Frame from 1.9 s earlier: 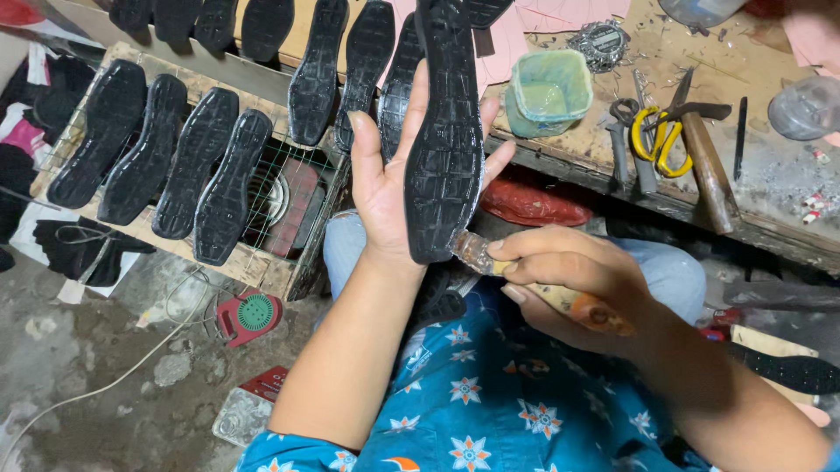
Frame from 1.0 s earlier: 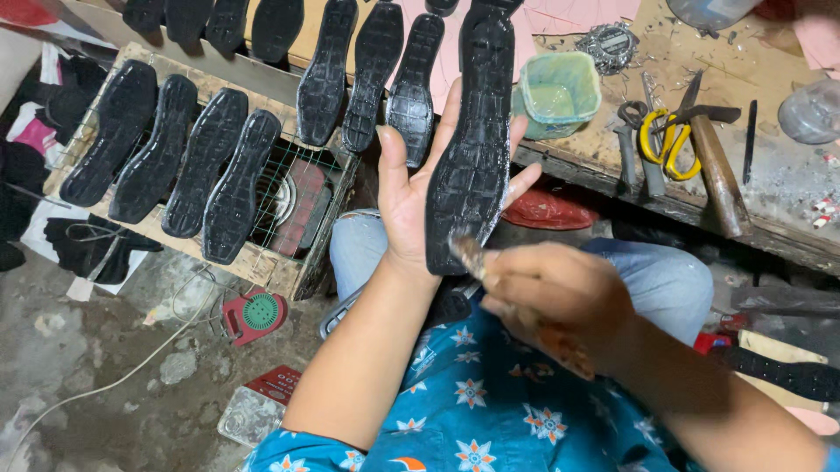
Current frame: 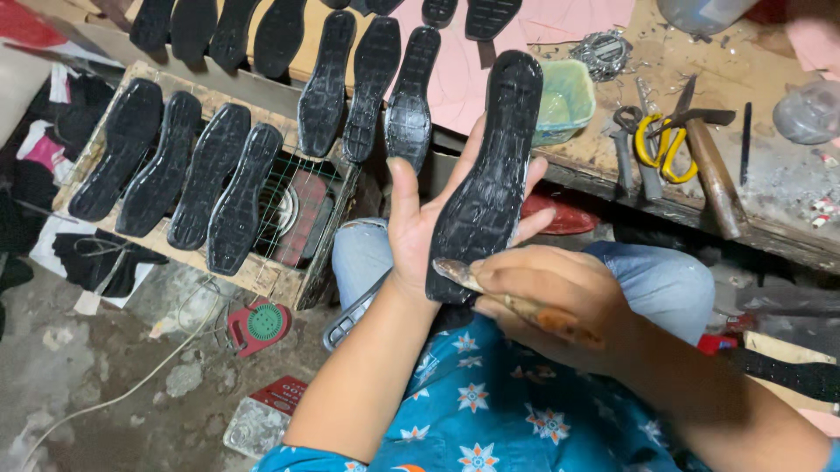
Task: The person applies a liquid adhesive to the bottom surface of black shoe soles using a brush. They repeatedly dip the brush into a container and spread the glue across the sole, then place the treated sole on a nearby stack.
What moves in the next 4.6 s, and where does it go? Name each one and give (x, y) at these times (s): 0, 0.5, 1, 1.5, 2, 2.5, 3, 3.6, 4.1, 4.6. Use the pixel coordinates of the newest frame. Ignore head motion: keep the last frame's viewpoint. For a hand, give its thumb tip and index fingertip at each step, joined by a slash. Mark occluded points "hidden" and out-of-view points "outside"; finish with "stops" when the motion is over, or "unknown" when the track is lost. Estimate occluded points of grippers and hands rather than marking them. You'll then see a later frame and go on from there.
glue brush with orange-tipped wooden handle: (518, 303) (681, 164) (699, 143) (553, 221) (520, 265) (584, 185) (499, 8) (480, 4) (606, 33) (578, 84)
black shoe sole: (488, 180) (479, 256) (480, 264) (457, 231) (429, 160) (456, 162) (465, 105) (453, 91) (467, 95) (467, 95)
left hand: (384, 157)/(492, 116) (364, 228)/(491, 199) (364, 243)/(480, 211) (369, 215)/(451, 177) (390, 176)/(369, 104) (333, 195)/(368, 170) (420, 197)/(443, 186) (419, 177)/(446, 170) (404, 292)/(390, 274) (387, 327)/(360, 288)
right hand: (485, 316)/(488, 281) (629, 168)/(644, 151) (659, 142)/(675, 127) (540, 224)/(537, 209) (509, 270)/(477, 234) (574, 158)/(550, 139) (469, 32)/(503, 27) (450, 26)/outside (582, 45)/(589, 36) (559, 95)/(568, 77)

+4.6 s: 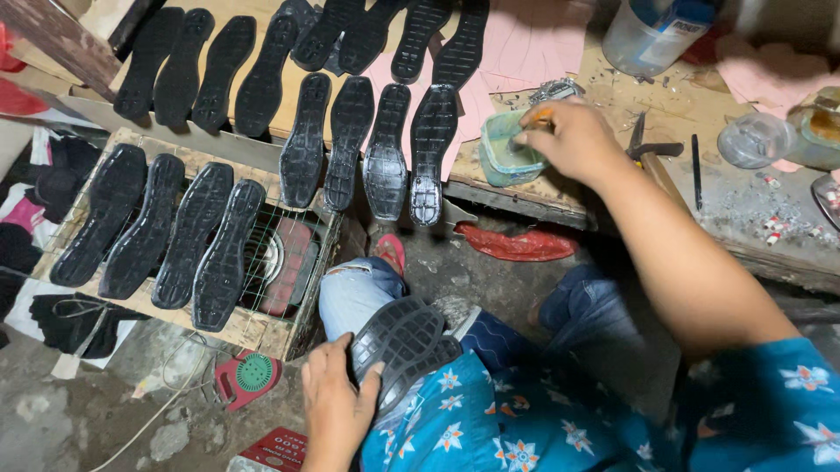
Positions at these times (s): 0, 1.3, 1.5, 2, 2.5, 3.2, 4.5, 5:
glue brush with orange-tipped wooden handle: (535, 127) (597, 181) (582, 198) (556, 229) (557, 223) (573, 222) (513, 299) (534, 127)
black shoe sole: (391, 349) (432, 291) (436, 293) (433, 309) (429, 321) (436, 336) (433, 326) (410, 299)
left hand: (376, 370)/(347, 333) (414, 319)/(419, 218) (425, 329)/(427, 219) (416, 336)/(436, 235) (402, 331)/(428, 242) (405, 343)/(448, 253) (415, 335)/(445, 252) (376, 303)/(411, 257)
right hand: (520, 138)/(527, 122) (582, 185)/(572, 172) (552, 200)/(550, 183) (528, 235)/(531, 217) (541, 227)/(538, 216) (546, 234)/(552, 219) (486, 291)/(491, 272) (516, 144)/(525, 128)

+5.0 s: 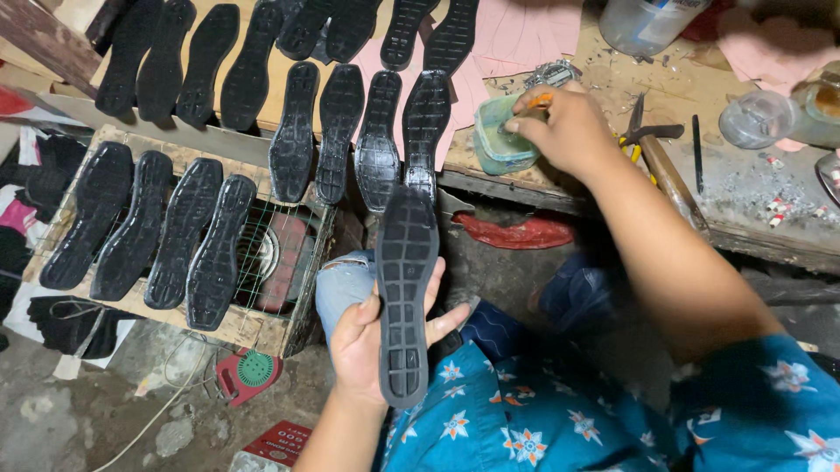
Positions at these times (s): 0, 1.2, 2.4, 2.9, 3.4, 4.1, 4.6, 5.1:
glue brush with orange-tipped wooden handle: (530, 110) (566, 252) (543, 319) (545, 301) (550, 341) (522, 114) (572, 159) (562, 298)
black shoe sole: (406, 294) (424, 292) (432, 257) (447, 237) (440, 219) (392, 255) (413, 208) (433, 202)
left hand: (370, 299)/(405, 250) (401, 315)/(427, 247) (411, 286)/(434, 213) (423, 267)/(448, 196) (418, 253)/(438, 175) (378, 286)/(383, 219) (390, 251)/(412, 182) (416, 241)/(433, 166)
right hand: (512, 129)/(521, 112) (540, 262)/(545, 243) (510, 322)/(513, 301) (520, 318)/(523, 297) (513, 329)/(519, 314) (506, 131)/(515, 120) (550, 168)/(546, 157) (522, 309)/(525, 291)

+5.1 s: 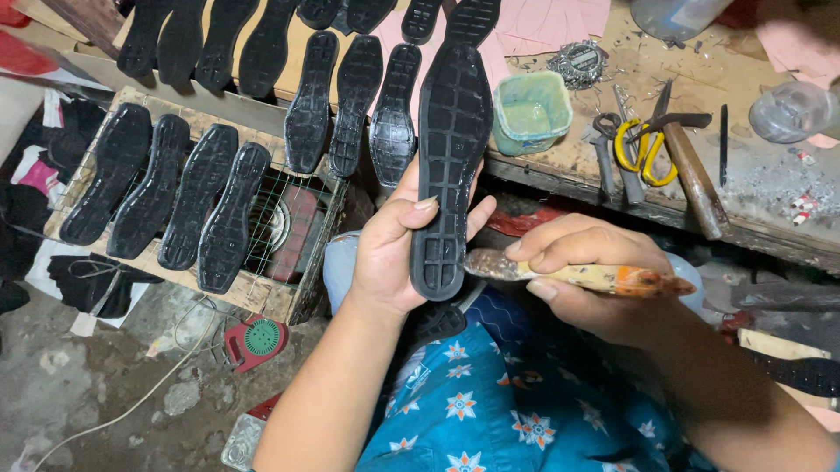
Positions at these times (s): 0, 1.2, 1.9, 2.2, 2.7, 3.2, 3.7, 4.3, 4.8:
glue brush with orange-tipped wooden handle: (577, 275) (570, 289) (555, 295) (534, 278) (541, 329) (551, 89) (615, 92) (545, 204) (537, 299)
black shoe sole: (449, 170) (437, 141) (442, 153) (455, 163) (459, 172) (405, 200) (417, 218) (462, 218) (448, 212)
left hand: (429, 209)/(451, 134) (436, 186)/(422, 100) (428, 180)/(427, 109) (391, 173)/(440, 114) (368, 179)/(449, 127) (307, 229)/(392, 152) (346, 229)/(395, 157) (397, 227)/(434, 159) (373, 212)/(421, 156)
right hand: (534, 286)/(539, 265) (521, 294)/(535, 265) (514, 304)/(515, 280) (499, 282)/(504, 254) (508, 327)/(502, 300) (534, 108)/(545, 88) (598, 89)/(596, 95) (509, 205)/(512, 192) (499, 307)/(498, 289)

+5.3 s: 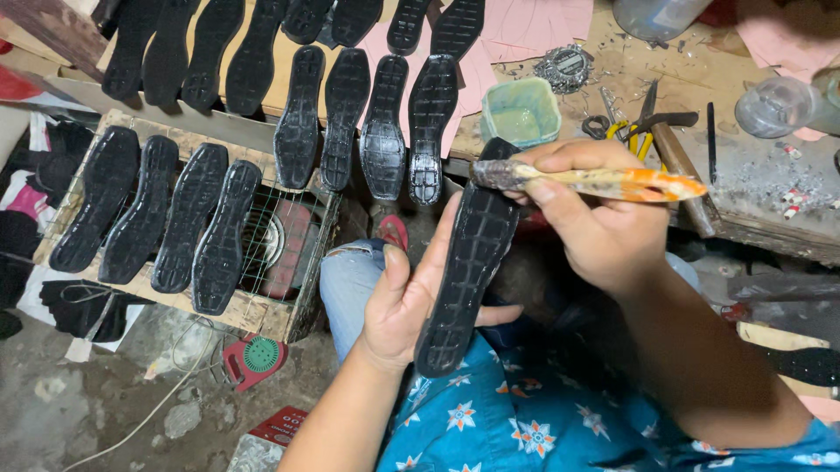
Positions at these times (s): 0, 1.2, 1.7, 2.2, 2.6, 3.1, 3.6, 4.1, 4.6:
glue brush with orange-tipped wooden handle: (588, 182) (619, 180) (537, 232) (491, 330) (495, 333) (478, 332) (516, 361) (537, 231) (585, 161)
black shoe sole: (472, 256) (443, 277) (444, 245) (419, 191) (421, 189) (403, 173) (386, 179) (413, 211) (412, 252)
left hand: (381, 245)/(461, 196) (356, 277)/(435, 220) (366, 239)/(437, 187) (337, 185)/(396, 134) (332, 181)/(397, 131) (308, 177)/(375, 114) (297, 193)/(350, 121) (326, 236)/(401, 165) (329, 280)/(416, 207)
right hand: (541, 187)/(549, 169) (564, 181)/(572, 166) (495, 238)/(494, 223) (478, 329)/(450, 307) (462, 332)/(457, 314) (470, 342)/(450, 330) (470, 354)/(465, 335) (493, 246)/(498, 223) (532, 174)/(542, 156)

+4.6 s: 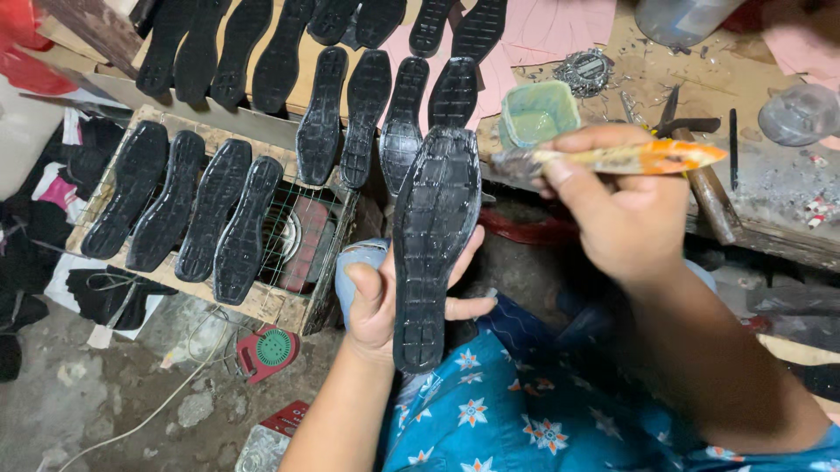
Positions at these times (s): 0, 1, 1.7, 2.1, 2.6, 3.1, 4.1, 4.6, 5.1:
glue brush with orange-tipped wooden handle: (609, 160) (589, 101) (575, 198) (590, 178) (581, 169) (589, 212) (547, 266) (532, 308) (530, 362)
black shoe sole: (430, 246) (410, 280) (436, 278) (438, 288) (443, 294) (440, 294) (439, 259) (435, 209) (417, 189)
left hand: (349, 270)/(435, 203) (335, 282)/(423, 223) (381, 282)/(437, 215) (384, 289)/(443, 221) (388, 292)/(447, 219) (392, 292)/(442, 219) (380, 252)/(426, 199) (363, 187)/(444, 146) (349, 168)/(407, 123)
right hand: (554, 172)/(565, 154) (574, 108)/(583, 94) (545, 217)/(549, 194) (557, 191)/(564, 169) (559, 183)/(565, 162) (553, 218)/(564, 201) (528, 279)/(528, 257) (514, 321)/(509, 298) (501, 356)/(494, 336)

